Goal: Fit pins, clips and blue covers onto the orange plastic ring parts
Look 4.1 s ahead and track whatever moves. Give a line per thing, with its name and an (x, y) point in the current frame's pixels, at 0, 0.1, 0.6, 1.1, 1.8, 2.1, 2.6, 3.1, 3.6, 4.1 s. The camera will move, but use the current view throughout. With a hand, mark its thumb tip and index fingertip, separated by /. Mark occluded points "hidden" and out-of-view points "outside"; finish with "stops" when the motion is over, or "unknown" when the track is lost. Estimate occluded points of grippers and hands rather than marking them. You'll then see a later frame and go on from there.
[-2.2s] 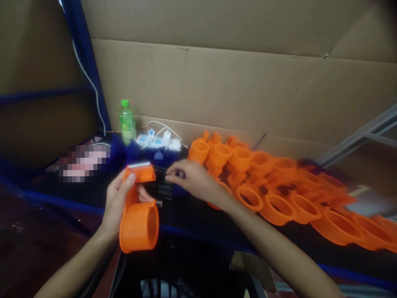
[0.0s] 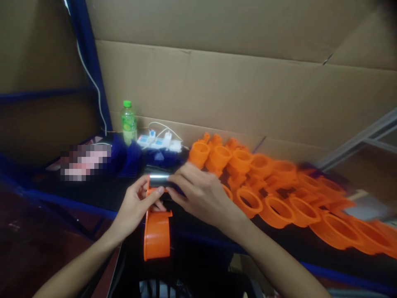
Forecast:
orange plastic ring part: (157, 228) (156, 229) (145, 225) (145, 227) (148, 224) (155, 224) (155, 230) (155, 234) (156, 238) (164, 247)
black roller pin: (160, 182) (160, 183) (148, 178) (148, 177) (146, 176) (147, 176) (149, 178) (149, 181) (152, 184) (160, 189)
small blue clip: hidden hidden hidden hidden (173, 147) (169, 174) (162, 182) (162, 188) (164, 190) (172, 197)
left hand: (163, 188)/(163, 183) (163, 188)/(162, 184) (149, 178)/(154, 183) (147, 177)/(153, 183) (145, 175)/(149, 181) (148, 177)/(150, 179) (151, 180)/(152, 183) (151, 183)/(154, 182) (155, 185)/(156, 183) (160, 195)/(167, 182)
right hand: (172, 185)/(173, 183) (170, 187)/(170, 184) (188, 172)/(188, 171) (175, 160)/(174, 157) (174, 147)/(174, 149) (174, 172)/(170, 168) (172, 191)/(165, 183) (172, 195)/(164, 187) (173, 200)/(166, 192) (180, 207)/(173, 198)

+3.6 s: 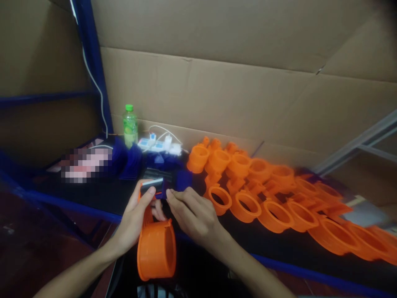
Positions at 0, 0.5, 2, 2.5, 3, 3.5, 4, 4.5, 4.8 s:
orange plastic ring part: (156, 240) (164, 249) (165, 246) (169, 227) (172, 227) (175, 217) (174, 224) stops
black roller pin: (153, 186) (160, 191) hidden hidden hidden hidden hidden hidden hidden
small blue clip: (164, 192) (172, 199) (145, 197) (144, 193) (143, 192) (147, 192) (146, 195) (149, 194) (149, 199)
blue plastic cover: hidden hidden (183, 180) (171, 177) (169, 190) (179, 188) (174, 197) stops
left hand: (156, 187)/(157, 185) (160, 197)/(167, 184) (148, 189)/(162, 182) (147, 186)/(154, 173) (149, 187)/(153, 173) (154, 189)/(154, 173) (154, 190)/(153, 173) (156, 190)/(156, 176) (161, 196)/(158, 177)
right hand: (173, 202)/(166, 194) (180, 209)/(173, 200) (191, 176)/(191, 167) (183, 178)/(179, 164) (166, 204)/(164, 184) (174, 196)/(175, 181) (169, 204)/(171, 188) (169, 204)/(171, 188) (169, 209)/(172, 189)

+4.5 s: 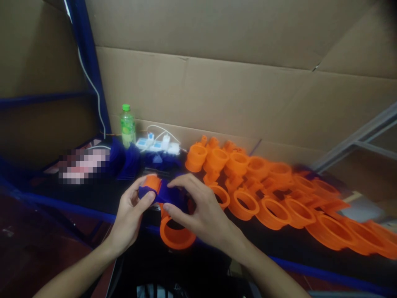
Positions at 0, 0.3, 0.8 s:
orange plastic ring part: (172, 223) (173, 225) (158, 220)
small blue clip: (146, 194) (146, 199) (149, 237)
blue plastic cover: (172, 195) (173, 197) (182, 226)
left hand: (153, 190)/(154, 176) (158, 196)/(155, 177) (169, 237)/(162, 191)
right hand: (166, 204)/(168, 188) (166, 208)/(169, 189) (172, 206)/(173, 200)

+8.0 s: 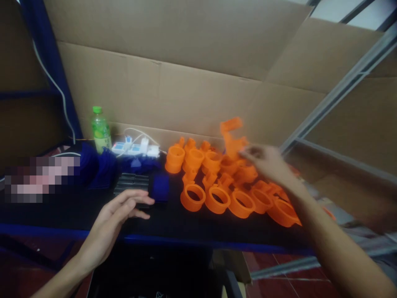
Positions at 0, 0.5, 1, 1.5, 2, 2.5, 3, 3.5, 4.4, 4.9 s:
orange plastic ring part: (234, 141) (116, 215) (104, 222) (111, 221) (112, 222) (112, 222) (113, 222) (119, 229) (120, 238) (127, 242)
serrated metal blade: hidden hidden hidden hidden hidden (141, 212) (150, 206) (155, 179) (153, 180) (141, 183)
left hand: (134, 198)/(146, 191) (103, 184)/(126, 179) (99, 182)/(117, 188) (108, 182)/(124, 192) (110, 182)/(127, 193) (110, 182)/(126, 193) (109, 182)/(130, 187) (123, 190)/(134, 188) (128, 193)/(136, 194) (134, 199)/(139, 193)
right hand: (239, 149)/(242, 154) (149, 210)/(143, 211) (137, 224)/(134, 214) (139, 221)/(136, 214) (141, 217)/(139, 215) (147, 216)/(150, 216) (165, 205)/(163, 207) (165, 180)/(167, 184) (164, 181)/(166, 185) (152, 181)/(154, 185)

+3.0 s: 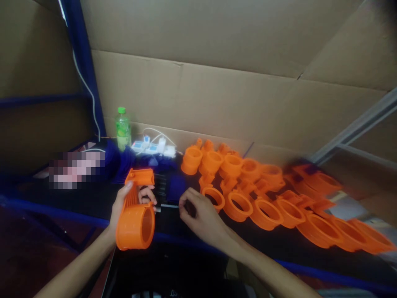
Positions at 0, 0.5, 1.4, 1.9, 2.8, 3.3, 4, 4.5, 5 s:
orange plastic ring part: (136, 217) (142, 225) (143, 233) (148, 238) (135, 219) (136, 221) (137, 219) (150, 234) (144, 237)
serrated metal blade: (169, 206) (176, 180) (174, 180) (162, 183) (140, 170) (142, 171) (141, 170) (158, 180) hidden
black roller pin: hidden hidden hidden hidden hidden hidden (169, 176) (158, 187) (147, 188)
left hand: (133, 180)/(151, 186) (145, 188)/(155, 187) (151, 191)/(157, 193) (156, 197)/(159, 192) (135, 181)/(142, 189) (138, 181)/(146, 186) (137, 181)/(145, 186) (156, 194)/(159, 185) (150, 187)/(155, 187)
right hand: (184, 207)/(182, 209) (187, 182)/(188, 186) (186, 183)/(187, 187) (173, 182)/(174, 186) (163, 194)/(164, 187) (164, 193)/(164, 189) (176, 183)/(175, 179) (171, 192)/(167, 188) (159, 184)/(156, 181)

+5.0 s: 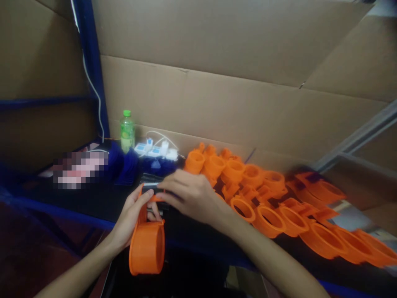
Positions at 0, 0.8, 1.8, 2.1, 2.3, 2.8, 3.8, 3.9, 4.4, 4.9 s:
orange plastic ring part: (147, 238) (143, 232) (150, 231) (152, 237) (150, 240) (170, 243) (161, 235) (163, 233) (165, 232) (167, 229)
black roller pin: (151, 190) (145, 183) (143, 182) (144, 185) (146, 186) hidden hidden hidden hidden hidden
small blue clip: hidden hidden (154, 187) (154, 190) (155, 193) (162, 184) (139, 193) (138, 193) (138, 195) (142, 201)
blue plastic cover: hidden (177, 189) hidden hidden hidden hidden (180, 183) (180, 178) (159, 196) (170, 202)
left hand: (154, 189)/(158, 189) (147, 183)/(152, 187) (145, 184)/(148, 190) (147, 188)/(147, 190) (148, 189)/(148, 187) (150, 186)/(157, 179) (142, 185)/(151, 175) (140, 185)/(149, 175) (144, 188)/(147, 175) (154, 197)/(146, 174)
right hand: (163, 186)/(160, 183) (158, 156)/(160, 151) (164, 192)/(157, 185) (167, 197)/(158, 191) (166, 200)/(158, 191) (171, 193)/(168, 188) (188, 173)/(190, 178) (189, 168)/(191, 174) (159, 209)/(162, 201) (162, 211)/(168, 197)

